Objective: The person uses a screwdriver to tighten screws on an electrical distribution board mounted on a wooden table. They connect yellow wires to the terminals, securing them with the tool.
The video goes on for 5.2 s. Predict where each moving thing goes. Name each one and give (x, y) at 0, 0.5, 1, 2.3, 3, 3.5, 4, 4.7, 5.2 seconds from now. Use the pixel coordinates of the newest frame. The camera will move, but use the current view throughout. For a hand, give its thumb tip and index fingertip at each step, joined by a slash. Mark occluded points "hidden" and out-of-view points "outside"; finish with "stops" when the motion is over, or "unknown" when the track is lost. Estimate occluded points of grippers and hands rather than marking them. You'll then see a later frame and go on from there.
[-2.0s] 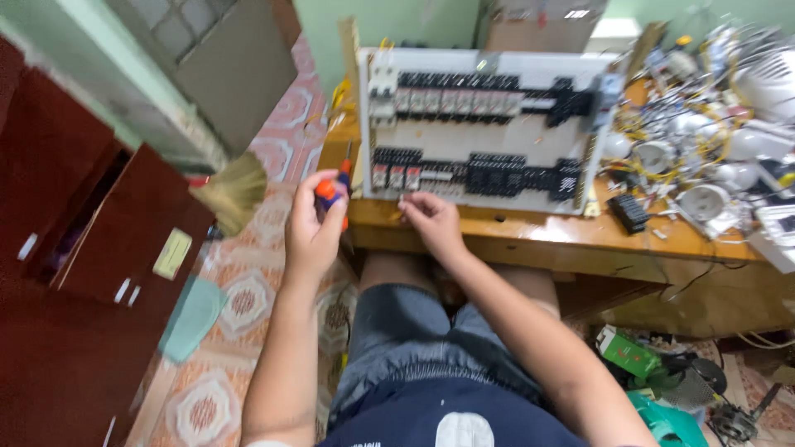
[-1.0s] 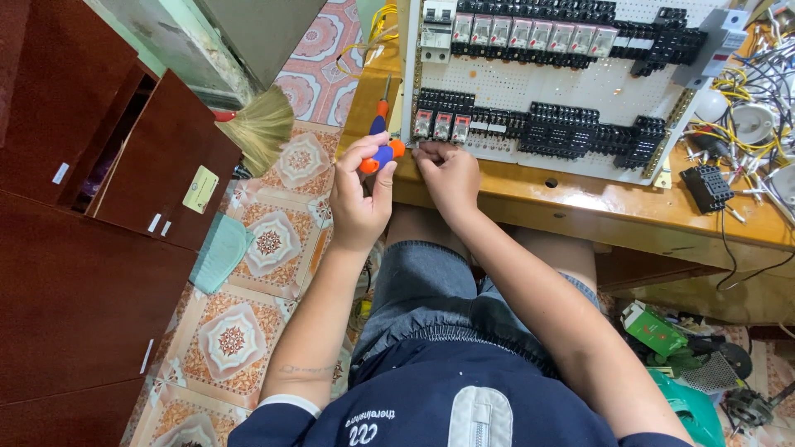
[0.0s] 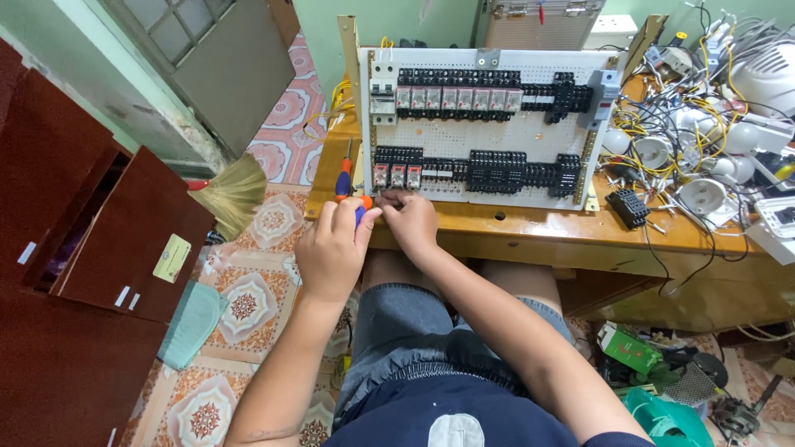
orange and blue screwdriver: (363, 206) (364, 207) (328, 221) (328, 219) (321, 221) (340, 206) (341, 208) (345, 208) (357, 205)
left hand: (377, 216)/(357, 203) (371, 212)/(356, 174) (320, 231)/(311, 209) (319, 230)/(308, 219) (314, 236)/(300, 221) (339, 217)/(323, 202) (340, 218)/(325, 203) (345, 216)/(330, 201) (365, 212)/(348, 197)

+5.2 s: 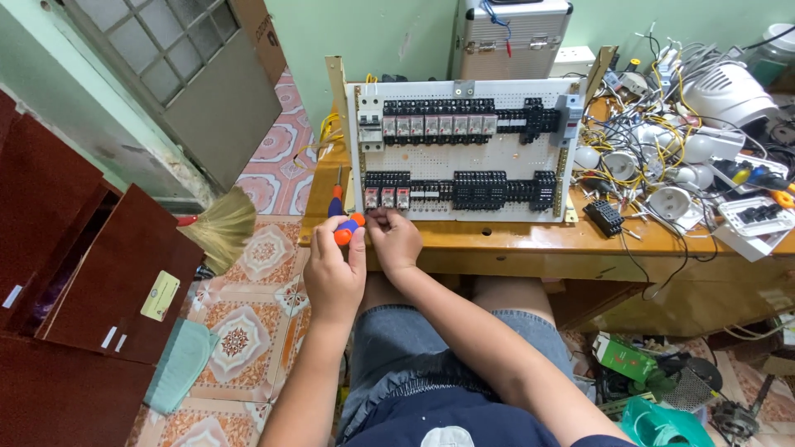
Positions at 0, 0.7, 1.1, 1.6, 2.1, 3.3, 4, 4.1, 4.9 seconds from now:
left hand: (360, 231)/(343, 218) (360, 237)/(344, 212) (360, 238)/(346, 219) (364, 239)/(343, 215) (358, 237)/(342, 217) (361, 238)/(353, 221) (351, 240)/(344, 221) (351, 240)/(348, 220) (362, 239)/(361, 224)

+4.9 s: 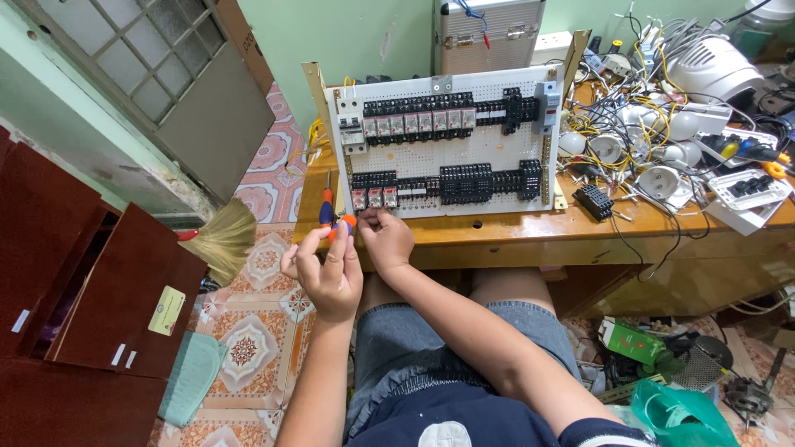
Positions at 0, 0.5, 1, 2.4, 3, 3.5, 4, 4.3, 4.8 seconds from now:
left hand: (348, 238)/(345, 224) (347, 236)/(340, 222) (349, 231)/(339, 219) (337, 231)/(323, 208) (354, 231)/(339, 212) (349, 227)/(328, 196) (345, 227)/(341, 201) (357, 215)/(346, 193) (347, 227)/(330, 186)

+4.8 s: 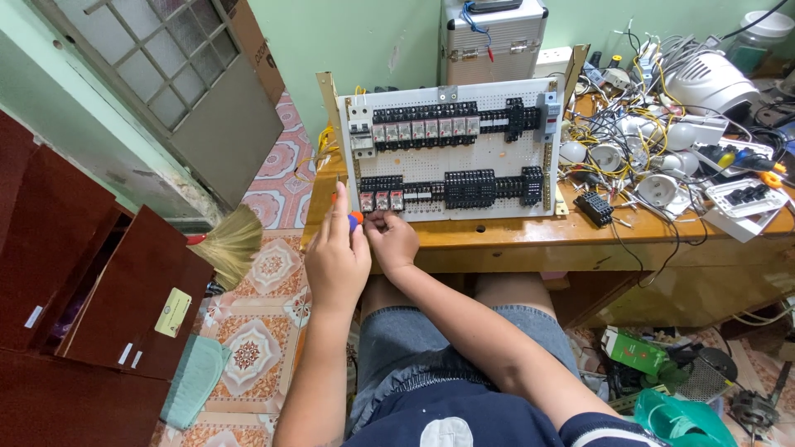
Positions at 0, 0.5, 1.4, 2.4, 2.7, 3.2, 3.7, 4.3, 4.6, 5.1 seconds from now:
left hand: (356, 225)/(342, 185) (364, 223)/(348, 189) (365, 225)/(342, 194) (356, 223)/(338, 201) (355, 225)/(338, 199) (351, 228)/(338, 199) (352, 229)/(339, 203) (354, 228)/(340, 202) (355, 226)/(356, 202) (362, 224)/(347, 195)

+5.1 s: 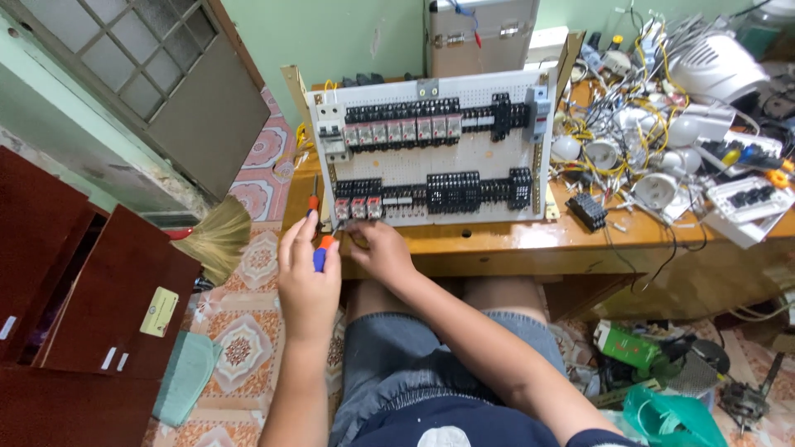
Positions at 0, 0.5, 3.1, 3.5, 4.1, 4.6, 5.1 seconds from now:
orange and blue screwdriver: (324, 248) hidden hidden outside (356, 238) (373, 229) (376, 224)
left hand: (332, 244)/(313, 215) (332, 243)/(327, 240) unknown
right hand: (347, 246)/(348, 234) (375, 246)/(376, 242) (380, 223)/(386, 213) stops

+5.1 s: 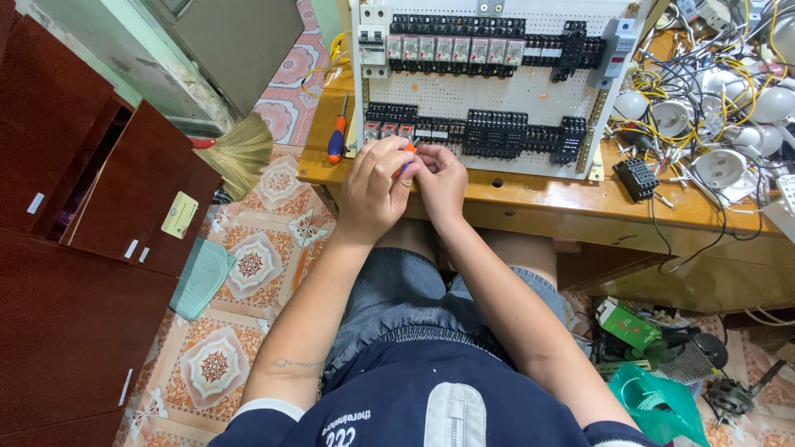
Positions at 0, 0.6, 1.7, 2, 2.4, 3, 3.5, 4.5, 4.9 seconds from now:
left hand: (420, 166)/(411, 154) (411, 162)/(407, 153) (413, 163)/(410, 135) (421, 161)/(404, 139) (417, 163)/(404, 113) (421, 167)/(405, 106) (421, 161)/(403, 102) (411, 161)/(398, 113) (407, 157)/(395, 113)

